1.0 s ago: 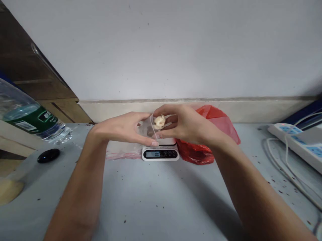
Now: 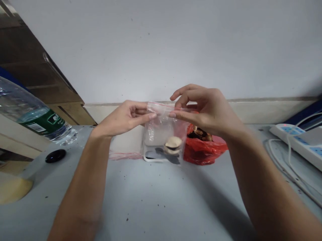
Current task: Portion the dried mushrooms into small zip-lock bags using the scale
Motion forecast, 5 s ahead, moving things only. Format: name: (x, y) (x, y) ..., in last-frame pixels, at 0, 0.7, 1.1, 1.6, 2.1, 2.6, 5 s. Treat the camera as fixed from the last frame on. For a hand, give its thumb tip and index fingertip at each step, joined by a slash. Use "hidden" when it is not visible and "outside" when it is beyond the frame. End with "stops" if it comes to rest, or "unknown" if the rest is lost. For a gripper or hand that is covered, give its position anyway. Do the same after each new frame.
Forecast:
clear zip-lock bag: (164, 133) (161, 136) (162, 135) (161, 137) (162, 129) (173, 123) (243, 152)
pale dried mushroom: (173, 145) (165, 143) (164, 143) (165, 147) (164, 137) (172, 131) hidden
left hand: (161, 117)/(161, 117) (164, 115)/(160, 125) (157, 118)/(156, 125) (160, 117)/(154, 128) (149, 113)/(143, 121) (175, 104)/(168, 112) (168, 143)/(173, 142)
right hand: (166, 113)/(178, 116) (154, 121)/(164, 128) (153, 123)/(163, 128) (149, 123)/(164, 130) (174, 121)/(183, 124) (185, 124)/(180, 116) (187, 130)/(192, 137)

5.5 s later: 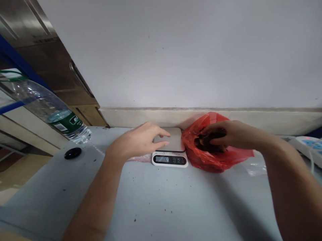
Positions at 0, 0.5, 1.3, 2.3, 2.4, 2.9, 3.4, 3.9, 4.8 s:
dark dried mushroom pieces: hidden (218, 132) (211, 128) (170, 136) (168, 136) stops
clear zip-lock bag: hidden hidden hidden hidden hidden (135, 150) (135, 150) (136, 145) (159, 126)
left hand: (166, 142)/(168, 137) (158, 141)/(158, 135) (156, 143)/(155, 137) (150, 142)/(151, 134) (150, 142)/(152, 133) (143, 148)/(146, 142) (141, 157)/(143, 147) (135, 142)/(144, 138) (169, 147)/(168, 104)
right hand: (211, 139)/(203, 140) (219, 134)/(210, 131) (207, 127)/(202, 126) unknown

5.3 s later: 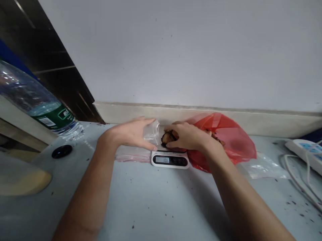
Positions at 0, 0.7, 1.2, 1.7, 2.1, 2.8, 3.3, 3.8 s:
dark dried mushroom pieces: (170, 138) (166, 135) (170, 128) (154, 139) (166, 151) (163, 139) (177, 138) (174, 138)
clear zip-lock bag: (152, 135) (157, 137) (158, 132) (161, 127) (168, 139) (167, 132) (165, 138) (165, 137)
left hand: (158, 151)/(156, 123) (164, 153)/(164, 138) (169, 148)/(170, 131) (167, 130)/(173, 113) (175, 117)/(179, 106) (160, 115)/(158, 117) (164, 120)/(164, 127) (161, 119)/(159, 126)
right hand: (172, 143)/(167, 139) (167, 138)/(158, 133) (166, 117)/(174, 118) (167, 120)/(166, 118) (169, 121)/(187, 125) (181, 123)/(192, 129) (176, 129)/(178, 135) (168, 124)/(170, 131)

